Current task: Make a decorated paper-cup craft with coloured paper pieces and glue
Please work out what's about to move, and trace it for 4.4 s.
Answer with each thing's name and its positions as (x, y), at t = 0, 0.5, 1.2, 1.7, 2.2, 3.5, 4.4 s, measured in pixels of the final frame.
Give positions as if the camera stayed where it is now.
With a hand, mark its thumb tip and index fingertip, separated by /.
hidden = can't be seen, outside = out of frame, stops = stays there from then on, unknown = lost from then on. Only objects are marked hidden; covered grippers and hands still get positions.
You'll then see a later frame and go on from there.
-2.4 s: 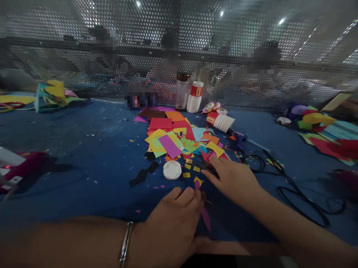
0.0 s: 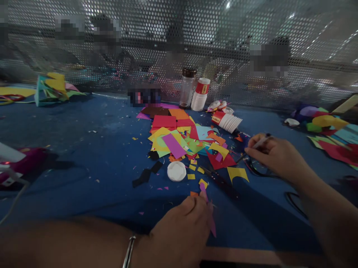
clear pen with black cap: (255, 147) (259, 196) (243, 197) (241, 197) stops
pointed purple paper cutout: (210, 211) (205, 194) (203, 188) stops
red paper sheet with yellow and purple scraps: (220, 158) (224, 160) (220, 165) stops
left hand: (208, 246)/(209, 209) (209, 237)/(210, 205) (210, 233)/(209, 210) (212, 228)/(209, 208) (213, 225)/(210, 206) stops
right hand: (244, 148)/(250, 151) (235, 185)/(228, 186) (224, 186)/(217, 189) (221, 187)/(215, 190) (222, 186)/(216, 191) (222, 187)/(216, 190) (221, 189)/(215, 192)

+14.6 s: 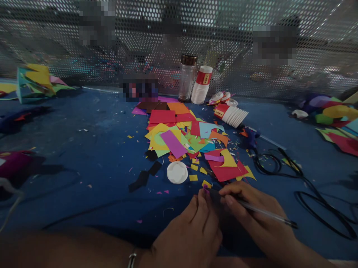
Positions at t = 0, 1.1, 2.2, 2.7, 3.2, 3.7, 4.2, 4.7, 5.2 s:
clear pen with black cap: (253, 208) (254, 208) (266, 177) hidden hidden hidden hidden hidden (277, 208)
pointed purple paper cutout: (206, 191) (207, 191) (215, 217) (214, 215) (215, 214) (215, 189) (217, 204) (209, 182) (202, 169)
left hand: (220, 234)/(216, 213) (219, 236)/(214, 215) (218, 246)/(217, 206) (213, 256)/(215, 207) (210, 229)/(218, 204) (217, 231)/(223, 213) (216, 199)/(223, 196) (212, 174)/(205, 160) (204, 165)/(205, 164)
right hand: (227, 196)/(219, 197) (229, 195)/(221, 197) (256, 171)/(244, 163) (234, 178)/(226, 176) (207, 184)/(207, 188) (213, 176)/(220, 181) (216, 171)/(220, 176) (215, 167)/(219, 176) (233, 150)/(234, 157)

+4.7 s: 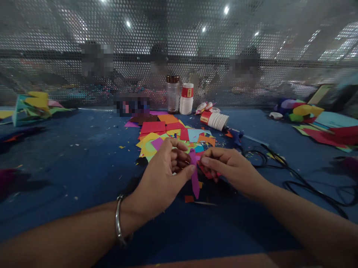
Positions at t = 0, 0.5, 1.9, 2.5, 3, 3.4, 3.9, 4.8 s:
pointed purple paper cutout: (195, 174) (186, 162) (181, 152) (178, 149) (185, 151) (191, 160) (196, 166) (191, 162)
dark-handled scissors: hidden hidden (225, 178) (222, 171) (224, 161) (216, 164) (210, 168) (213, 164)
red paper sheet with yellow and purple scraps: (205, 159) (205, 159) (205, 159) (209, 161) (209, 167) stops
left hand: (196, 166)/(188, 153) (189, 159)/(189, 157) (185, 155)/(181, 144) (183, 153)/(177, 135) (191, 161)/(188, 141) (197, 170)/(197, 147) (199, 176)/(204, 153) (197, 173)/(196, 148)
right hand: (199, 159)/(205, 170) (215, 145)/(219, 152) (221, 187)/(226, 185) (222, 174)/(227, 175) (223, 161)/(229, 163) (210, 160)/(208, 168) (208, 168)/(214, 179) (211, 165)/(212, 172)

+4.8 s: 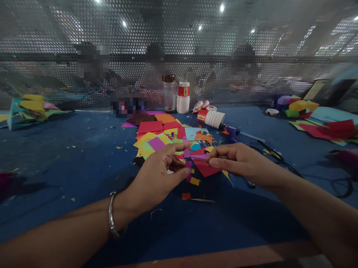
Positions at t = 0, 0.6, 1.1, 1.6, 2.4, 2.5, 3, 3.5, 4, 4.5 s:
pointed purple paper cutout: (187, 160) (191, 196) (191, 199) stops
white round paper cup base: (169, 173) (169, 173) hidden hidden (168, 162) (168, 160) (167, 164) (163, 169) stops
dark-handled scissors: (208, 162) (215, 161) (216, 160) (216, 160) (213, 162) stops
left hand: (192, 171)/(191, 146) (189, 195)/(207, 169) (188, 179)/(199, 174) (184, 187)/(190, 172) (175, 169)/(173, 154) (176, 168)/(175, 151) (177, 171)/(172, 156) (158, 150)/(157, 145) (136, 161)/(138, 158) (144, 163)/(141, 154)
right hand: (206, 162)/(208, 169) (206, 163)/(217, 167) (207, 164)/(216, 167) (208, 164)/(217, 168) (209, 166)/(216, 165) (209, 166)/(215, 166) (209, 166)/(217, 167) (211, 165)/(220, 168) (209, 162)/(218, 165) (209, 161)/(222, 166)

